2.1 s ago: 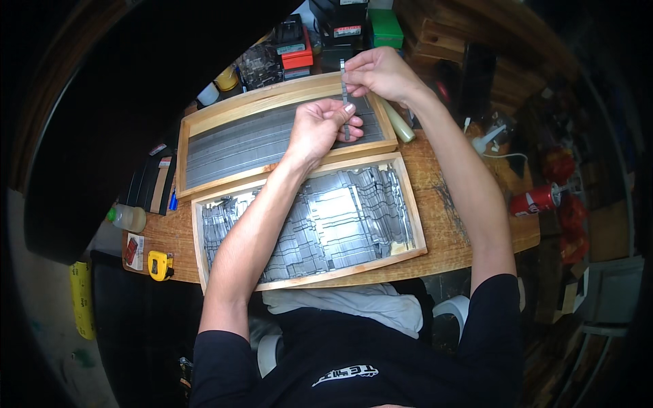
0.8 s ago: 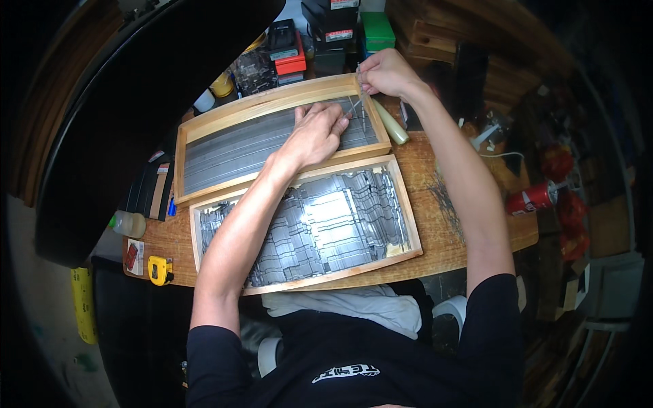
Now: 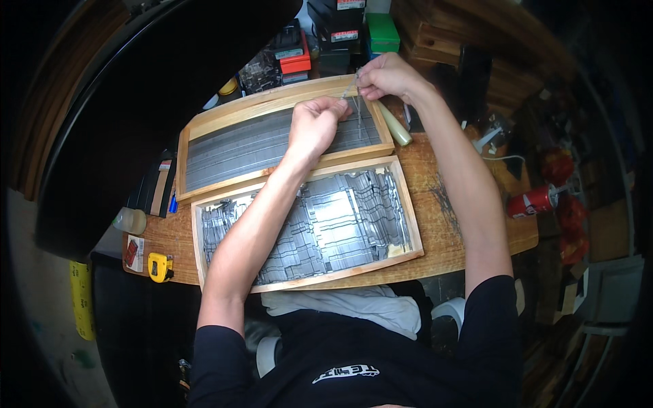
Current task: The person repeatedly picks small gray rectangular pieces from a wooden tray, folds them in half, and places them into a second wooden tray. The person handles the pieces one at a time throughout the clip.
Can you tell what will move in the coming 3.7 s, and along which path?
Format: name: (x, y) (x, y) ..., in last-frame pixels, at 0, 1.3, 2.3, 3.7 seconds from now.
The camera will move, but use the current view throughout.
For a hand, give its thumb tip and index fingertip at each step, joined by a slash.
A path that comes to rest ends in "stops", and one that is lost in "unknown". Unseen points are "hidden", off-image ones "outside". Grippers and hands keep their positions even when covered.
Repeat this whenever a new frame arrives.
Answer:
thin silver metal strip: (359, 106) (354, 101) (365, 121) hidden
thin silver metal strip: (342, 100) (334, 91) (325, 93) (321, 94)
left hand: (344, 101)/(349, 105) (340, 97)/(345, 103) (329, 100)/(332, 112) (327, 99)/(332, 111)
right hand: (357, 81)/(357, 80) (356, 73)/(355, 72) (357, 96)/(357, 100) (366, 103)/(359, 93)

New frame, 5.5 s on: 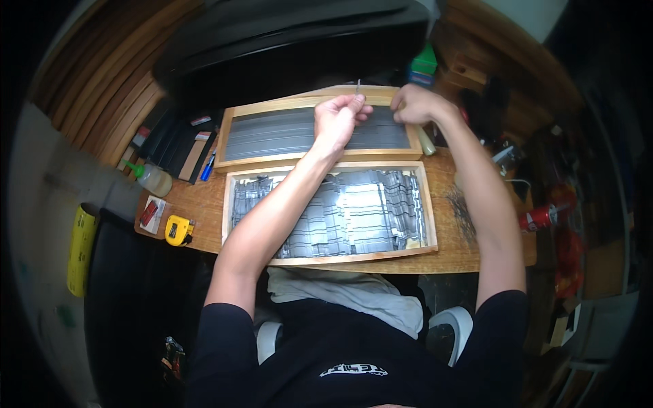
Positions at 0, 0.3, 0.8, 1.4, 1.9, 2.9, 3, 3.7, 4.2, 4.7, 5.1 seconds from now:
thin silver metal strip: (358, 96) (311, 130) (237, 133) (237, 139) hidden hidden hidden hidden hidden hidden hidden
flat bundle of gray metal pieces: hidden hidden hidden hidden hidden hidden hidden (395, 214) (395, 214) (380, 213) (396, 223)
left hand: (361, 97)/(367, 102) (312, 135)/(322, 141) (203, 155)/(203, 147) (220, 151)/(210, 141) (193, 201)/(190, 187) (175, 202)/(179, 190) (173, 204)/(177, 191) (400, 276)/(405, 245) (395, 273)/(395, 247) (390, 258)/(389, 241) (393, 216)/(395, 209)
right hand: (393, 120)/(398, 111) (310, 102)/(316, 99) (236, 102)/(239, 102) (235, 107)/(236, 110) (198, 117)/(205, 121) outside outside (392, 175)/(386, 171) (374, 183)/(367, 179) (365, 181)/(367, 179) (380, 191)/(378, 184)

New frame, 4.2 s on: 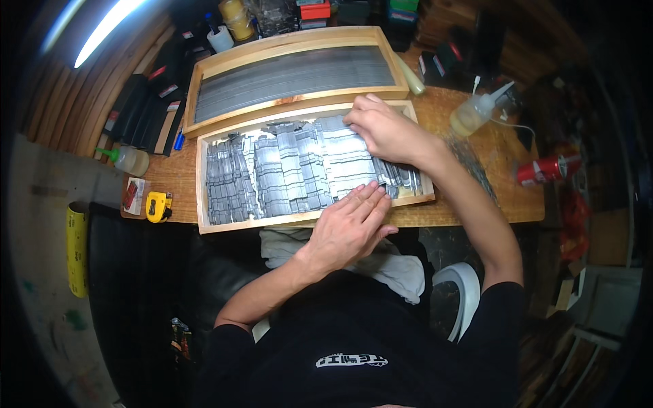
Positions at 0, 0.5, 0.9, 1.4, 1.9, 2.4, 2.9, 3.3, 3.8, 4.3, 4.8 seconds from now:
flat bundle of gray metal pieces: (373, 159) (360, 154) (372, 158) (354, 259) (377, 261) (376, 265) (376, 267) (387, 254) (404, 222) (369, 275) (363, 246)
left hand: (391, 227)/(389, 197) (383, 209)/(380, 190) (383, 160)/(384, 153) (350, 242)/(359, 243) (378, 250)/(382, 249) (381, 256)/(382, 253) (383, 275)/(387, 268) (390, 266)/(396, 260) (391, 228)/(402, 215) (375, 267)/(380, 268) (363, 258)/(364, 256)
right hand: (360, 127)/(352, 123) (349, 125)/(352, 123) (362, 131)/(360, 123) (374, 308)/(367, 297) (367, 306)/(365, 296) (390, 300)/(391, 288) (400, 265)/(406, 226) (385, 253)/(385, 235) (390, 228)/(394, 211) (372, 252)/(366, 253) (357, 250)/(355, 245)

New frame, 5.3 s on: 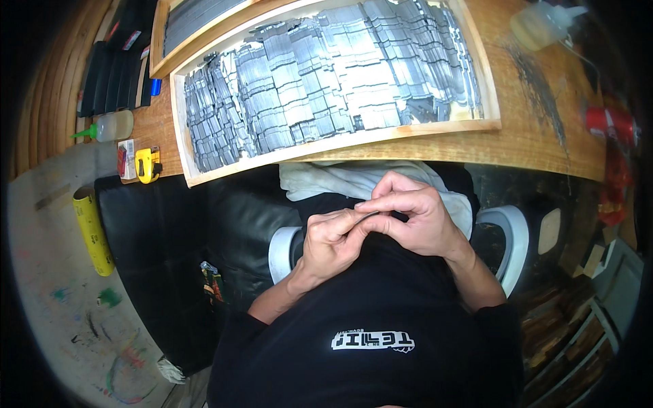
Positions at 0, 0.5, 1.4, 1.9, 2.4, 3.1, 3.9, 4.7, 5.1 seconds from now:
left hand: (373, 218)/(374, 210) (371, 228)/(376, 218) (374, 223)/(387, 217) (380, 225)/(385, 220) (382, 224)/(388, 214) stops
right hand: (366, 223)/(360, 210) (367, 229)/(366, 219) (378, 228)/(380, 213) (377, 224)/(382, 219) (377, 230)/(375, 208) (378, 229)/(379, 217) (379, 228)/(382, 216) (380, 228)/(384, 219) (381, 223)/(385, 215)

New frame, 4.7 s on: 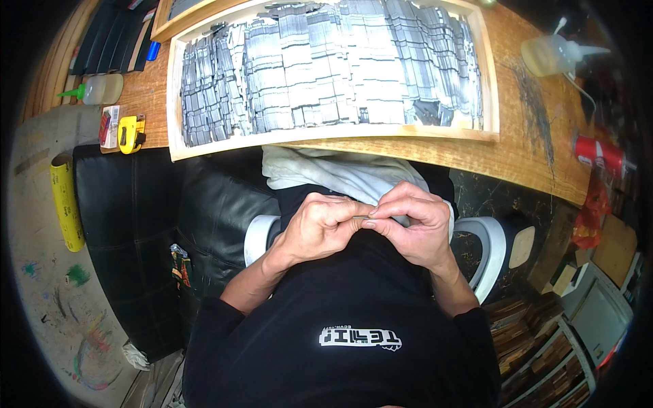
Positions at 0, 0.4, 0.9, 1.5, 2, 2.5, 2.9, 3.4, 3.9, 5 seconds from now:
flat bundle of gray metal pieces: (362, 217) (363, 214) (543, 179) (441, 159) (385, 201) (365, 214) (365, 214) (368, 216) (386, 218) (373, 215)
left hand: (364, 223)/(375, 208) (368, 220)/(376, 206) (380, 208)/(393, 195) (444, 165)/(462, 144) (388, 208)/(396, 195) (374, 214)/(379, 205) (374, 215)/(380, 209) (375, 218)/(383, 215) (386, 223)/(392, 217) (377, 221)/(373, 217)
right hand: (367, 224)/(373, 215) (369, 219)/(374, 211) (548, 154)/(548, 152) (458, 167)/(466, 152) (385, 214)/(386, 190) (372, 219)/(370, 205) (373, 220)/(372, 208) (372, 221)/(376, 210) (393, 219)/(393, 189) (371, 223)/(376, 209)

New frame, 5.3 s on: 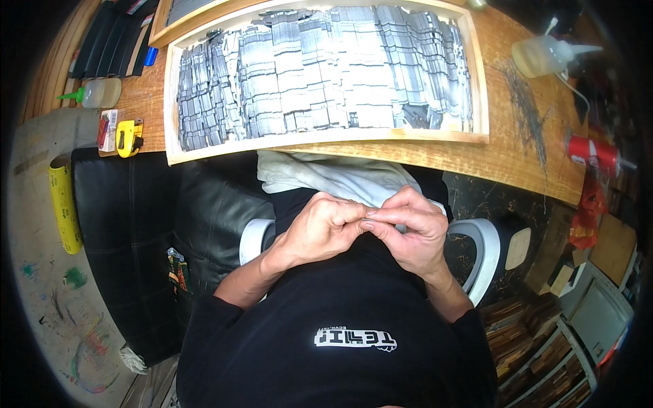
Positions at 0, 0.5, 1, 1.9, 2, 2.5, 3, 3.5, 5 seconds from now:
flat bundle of gray metal pieces: (364, 218) (366, 218) (370, 213) (557, 154) (552, 159) (428, 169) (361, 214) (362, 216) (364, 208)
left hand: (368, 226)/(374, 217) (370, 226)/(379, 213) (375, 222)/(380, 212) (399, 191)/(419, 172) (405, 190)/(426, 170) (416, 166)/(442, 155) (372, 216)/(375, 207) (374, 219)/(378, 211) (374, 186)/(383, 189)
right hand: (364, 225)/(368, 211) (365, 225)/(372, 212) (370, 219)/(375, 210) (567, 134)/(566, 127) (558, 140)/(557, 132) (432, 178)/(437, 164) (366, 220)/(363, 206) (364, 210)/(365, 204) (373, 172)/(360, 174)

